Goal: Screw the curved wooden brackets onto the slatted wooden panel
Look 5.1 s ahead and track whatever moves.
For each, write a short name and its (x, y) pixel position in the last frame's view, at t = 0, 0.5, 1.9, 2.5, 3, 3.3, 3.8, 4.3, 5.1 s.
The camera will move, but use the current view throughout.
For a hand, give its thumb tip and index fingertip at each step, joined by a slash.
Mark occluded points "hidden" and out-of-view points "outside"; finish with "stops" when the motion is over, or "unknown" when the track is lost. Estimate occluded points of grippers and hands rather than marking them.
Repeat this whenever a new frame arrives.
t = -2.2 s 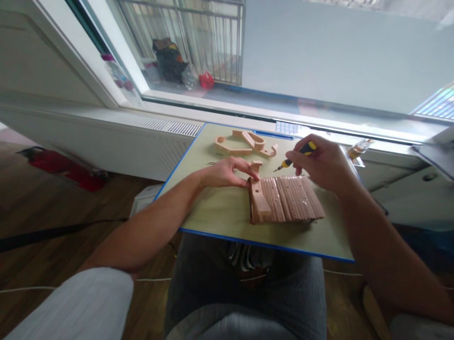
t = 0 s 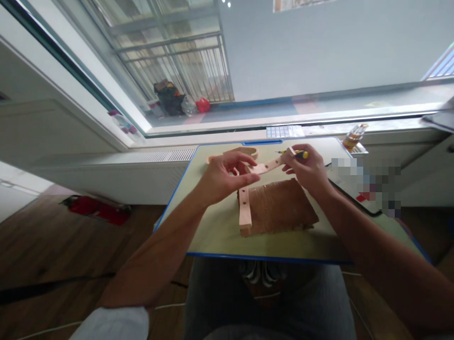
yellow and black screwdriver: (296, 154) (272, 166) (266, 167) (267, 168) (270, 168) (268, 169) (264, 171) (262, 170) (274, 161)
curved wooden bracket: (268, 167) (270, 202) (269, 208) (268, 209) (269, 208) (269, 208) (267, 212) (269, 209) (269, 208)
left hand: (258, 176)/(252, 163) (249, 196)/(249, 177) (248, 195)/(248, 172) (247, 196)/(249, 174) (247, 195)/(249, 176) (247, 195)/(249, 176) (247, 196)/(250, 176) (247, 196)/(250, 175) (222, 172)/(224, 163)
right hand: (281, 153)/(290, 152) (266, 174)/(269, 168) (262, 181)/(261, 167) (261, 189)/(264, 167) (265, 179)/(267, 169) (263, 178)/(265, 169) (258, 182)/(259, 172) (259, 181)/(258, 171) (270, 181)/(269, 161)

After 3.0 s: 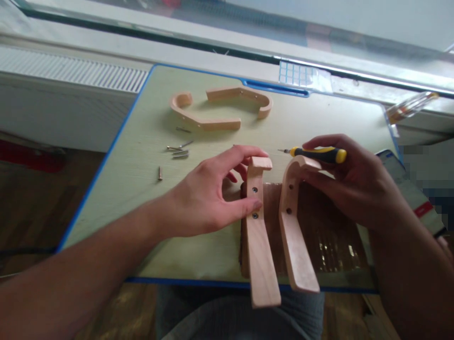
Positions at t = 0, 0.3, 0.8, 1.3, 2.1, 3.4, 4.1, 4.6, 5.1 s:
yellow and black screwdriver: (317, 154) (314, 156) (305, 159) (298, 154) (342, 147) hidden (363, 166) (327, 202) (324, 201)
curved wooden bracket: (290, 219) (292, 221) (289, 229) (292, 224) (293, 223) (293, 223) (295, 224) (289, 222) (287, 219)
small metal screw: hidden hidden hidden hidden hidden (313, 210) (312, 205) (300, 202) (299, 197)
left hand: (263, 203)/(269, 162) (263, 204)/(269, 161) (263, 205)/(270, 162) (262, 204)/(271, 161) (210, 143)/(218, 122) (318, 215)/(316, 210) (318, 209)/(308, 199) (303, 202)/(299, 194) (299, 198)/(298, 193)
right hand: (299, 174)/(305, 152) (297, 173)/(303, 153) (287, 178)/(291, 159) (286, 175)/(286, 154) (316, 185)/(328, 143) unknown

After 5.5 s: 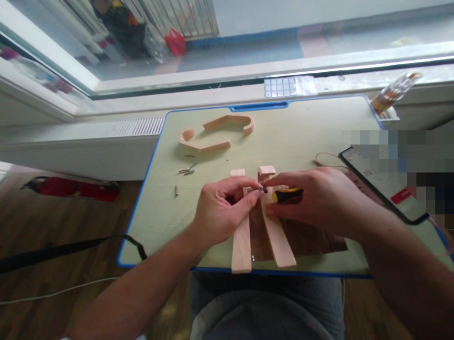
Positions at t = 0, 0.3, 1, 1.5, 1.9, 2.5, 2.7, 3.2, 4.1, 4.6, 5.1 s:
yellow and black screwdriver: (287, 196) (284, 196) (288, 193) (280, 193) (275, 194) (271, 197) (272, 195) (274, 189) stops
left hand: (258, 193)/(262, 190) (260, 189)/(266, 187) (260, 195)/(265, 195) (260, 198)/(257, 199) (261, 202)/(255, 192) (259, 206)/(255, 191) (258, 207)/(254, 188) stops
right hand: (271, 203)/(264, 186) (273, 204)/(261, 187) (280, 196)/(275, 192) (275, 195)/(263, 191) (269, 194)/(261, 189) (266, 194)/(258, 189) (273, 194)/(257, 189) (265, 195)/(258, 193) (263, 196)/(263, 193) (264, 194)/(266, 193) (265, 192)/(266, 193)

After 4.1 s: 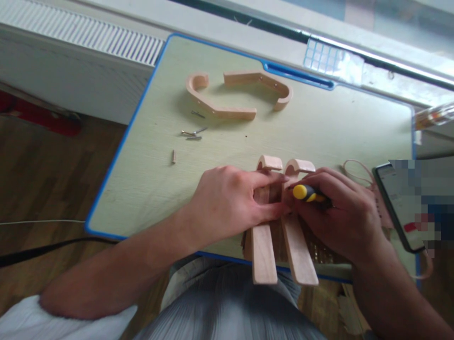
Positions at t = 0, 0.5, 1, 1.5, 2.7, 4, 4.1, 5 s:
yellow and black screwdriver: (307, 194) (306, 193) (306, 192) (312, 190) (307, 191) (355, 200) (404, 200) (404, 201)
curved wooden bracket: (291, 221) (293, 218) (293, 219) (293, 218) (291, 221) (305, 260) (305, 260) (293, 231)
left hand: (290, 208)/(280, 183) (286, 207)/(281, 180) (283, 208)/(278, 180) (285, 208)/(280, 181) (289, 208)/(281, 182) (297, 135)/(288, 118) (315, 102)/(304, 100) (299, 216)/(295, 196)
right hand: (291, 197)/(297, 196) (294, 195)/(299, 196) (295, 193)/(300, 196) (295, 194)/(294, 183) (291, 195)/(296, 192) (335, 211)/(336, 212) (370, 210)/(363, 218) (407, 188)/(398, 192)

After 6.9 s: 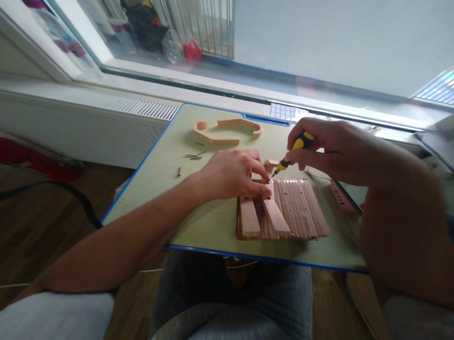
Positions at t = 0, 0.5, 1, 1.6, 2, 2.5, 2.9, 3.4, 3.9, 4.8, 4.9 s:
yellow and black screwdriver: (292, 152) (291, 152) (287, 154) (284, 155) (284, 155) (286, 155) (284, 156) (284, 154) stops
right hand: (288, 161)/(291, 155) (288, 159)/(290, 154) (286, 160)/(283, 153) (282, 164)/(278, 156) (281, 160)/(276, 152) (285, 163)/(280, 154) (278, 161)/(283, 155) (279, 160)/(275, 149) (282, 166)/(272, 153) (279, 165)/(266, 146) (279, 162)/(267, 143)

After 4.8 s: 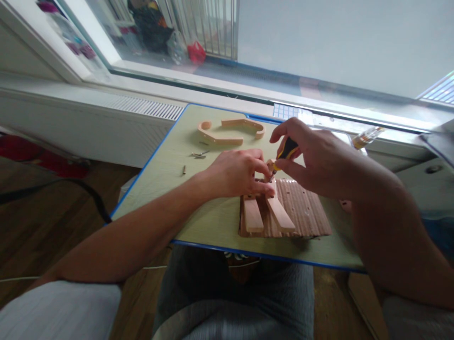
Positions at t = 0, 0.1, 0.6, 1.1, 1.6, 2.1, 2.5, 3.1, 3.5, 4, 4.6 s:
yellow and black screwdriver: (285, 154) (286, 153) (285, 155) (287, 153) (288, 156) (288, 154) (295, 157) (299, 159) (295, 158) (292, 153) (287, 152)
right hand: (283, 164)/(270, 145) (283, 161)/(272, 142) (279, 158)/(276, 153) (280, 162)/(279, 149) (280, 163)/(284, 154) (278, 158)/(284, 150) (296, 164)/(292, 162) (294, 165)/(295, 165) (296, 165)/(292, 159) (285, 157)/(290, 154) (282, 156)/(281, 148)

